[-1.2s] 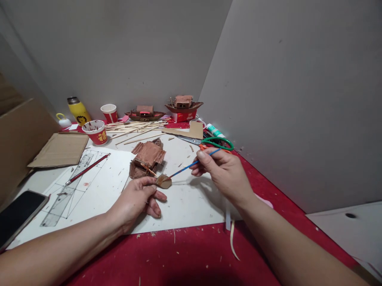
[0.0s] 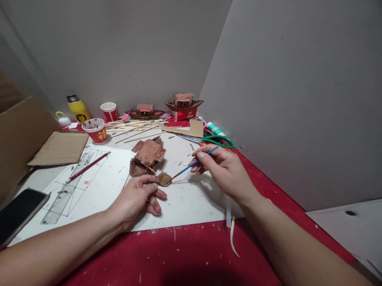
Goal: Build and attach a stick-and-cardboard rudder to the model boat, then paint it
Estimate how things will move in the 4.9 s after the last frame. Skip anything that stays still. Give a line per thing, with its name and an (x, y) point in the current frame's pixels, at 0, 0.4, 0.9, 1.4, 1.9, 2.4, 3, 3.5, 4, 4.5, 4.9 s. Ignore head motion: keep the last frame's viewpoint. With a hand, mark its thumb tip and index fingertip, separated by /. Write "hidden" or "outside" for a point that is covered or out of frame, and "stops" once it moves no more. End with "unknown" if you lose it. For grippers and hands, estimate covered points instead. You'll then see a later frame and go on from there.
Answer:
blue paintbrush: (192, 164) (199, 157) (123, 85) (89, 124) (94, 125) (94, 120) (99, 117) (102, 119) (107, 115) (112, 111) (171, 136)
brown cardboard model boat with rudder: (149, 156) (147, 157) (145, 161) (144, 162) (145, 162) (145, 161) (143, 162) (143, 163) (144, 162) (143, 161) (145, 158)
right hand: (196, 151)/(196, 156) (208, 144)/(206, 149) (113, 61)/(128, 79) (79, 115)/(85, 114) (85, 118)/(90, 117) (88, 111)/(93, 111) (94, 109)/(98, 109) (96, 111)/(100, 111) (104, 104)/(108, 106) (113, 100)/(115, 104) (179, 123)/(184, 129)

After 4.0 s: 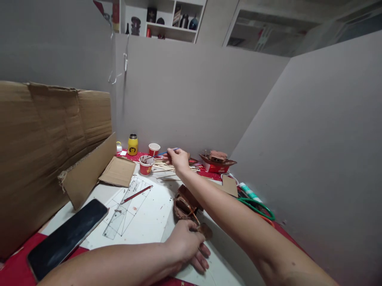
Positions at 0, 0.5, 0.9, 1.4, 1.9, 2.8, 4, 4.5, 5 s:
blue paintbrush: (164, 154) (170, 153) (227, 191) (247, 228) (244, 228) (247, 231) (249, 230) (249, 232) (246, 233)
brown cardboard model boat with rudder: (187, 203) (189, 203) (192, 201) (196, 200) stops
left hand: (202, 237)/(202, 230) (204, 236)/(203, 231) (202, 238)/(204, 232) (204, 235)/(206, 232) (205, 235)/(208, 234) stops
right hand: (166, 147)/(166, 147) (175, 147)/(173, 148) (235, 183)/(241, 190) (258, 220)/(254, 225) (252, 221)/(250, 226) (253, 224)/(252, 228) (259, 224)/(259, 227) (256, 224)/(256, 228) (252, 227)/(250, 232)

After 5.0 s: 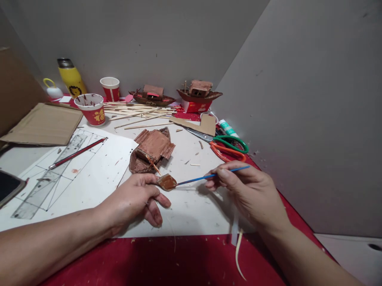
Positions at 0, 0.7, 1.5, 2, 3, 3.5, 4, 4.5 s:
blue paintbrush: (209, 177) (205, 176) (213, 176) (215, 176) (220, 179) (221, 180) (224, 180) (219, 181)
right hand: (217, 170)/(215, 174) (216, 171)/(213, 174) (223, 168)/(220, 172) (225, 166)/(219, 173) (233, 173)/(218, 178) (234, 173)/(222, 180) (236, 174)/(224, 177) (227, 176)/(218, 179)

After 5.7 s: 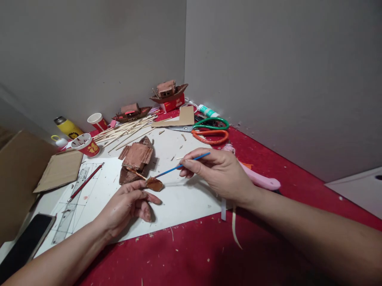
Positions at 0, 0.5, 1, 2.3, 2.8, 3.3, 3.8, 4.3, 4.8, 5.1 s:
blue paintbrush: (179, 167) (185, 162) (191, 162) (196, 152) (192, 158) (194, 164) (192, 167) (191, 159) (194, 154) (197, 151)
brown cardboard model boat with rudder: (136, 160) (137, 161) (138, 159) (135, 159) (135, 164) (135, 164) (135, 164) (133, 164) (128, 156) (118, 147)
left hand: (150, 195)/(154, 187) (149, 195)/(152, 187) (150, 194)/(147, 186) (149, 194)/(145, 188) (123, 205)/(133, 204) (98, 206)/(90, 229) (104, 187)/(104, 185) (125, 178)/(127, 173) (119, 170)/(121, 169) (108, 161)/(112, 158)
right hand: (180, 162)/(181, 166) (187, 157)/(189, 161) (190, 152)/(193, 161) (201, 137)/(200, 145) (204, 142)/(200, 150) (196, 152)/(199, 153) (206, 146)/(203, 155) (201, 140)/(203, 151) (203, 135)/(206, 145) (211, 131)/(210, 140)

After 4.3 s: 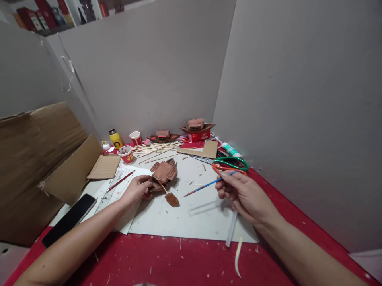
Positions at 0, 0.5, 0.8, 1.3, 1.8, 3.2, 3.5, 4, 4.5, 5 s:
blue paintbrush: (210, 184) (213, 181) (216, 179) (213, 177) (207, 179) (203, 177) (202, 181) (201, 175) (200, 181) (199, 181)
brown cardboard model boat with rudder: (163, 176) (160, 169) (157, 160) (164, 168) (174, 178) (177, 182) stops
left hand: (155, 184)/(156, 181) (152, 177)/(153, 177) (147, 168)/(150, 167) (151, 175)/(154, 176) (158, 184)/(163, 185) (159, 188)/(166, 189) (158, 187)/(163, 188) stops
right hand: (219, 173)/(220, 180) (222, 169)/(224, 177) (228, 168)/(228, 174) (231, 170)/(225, 173) (221, 167)/(218, 175) (211, 165)/(211, 174) (209, 167)/(210, 176) (208, 164)/(210, 174) (206, 167)/(208, 176) (204, 168)/(206, 177)

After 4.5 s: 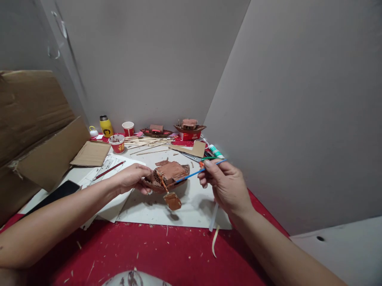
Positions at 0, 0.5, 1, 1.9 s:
blue paintbrush: (196, 173) (196, 174) (196, 175) (216, 168)
right hand: (204, 161)/(203, 170) (203, 161)/(201, 170) (202, 161)/(203, 173) (228, 158)/(227, 165)

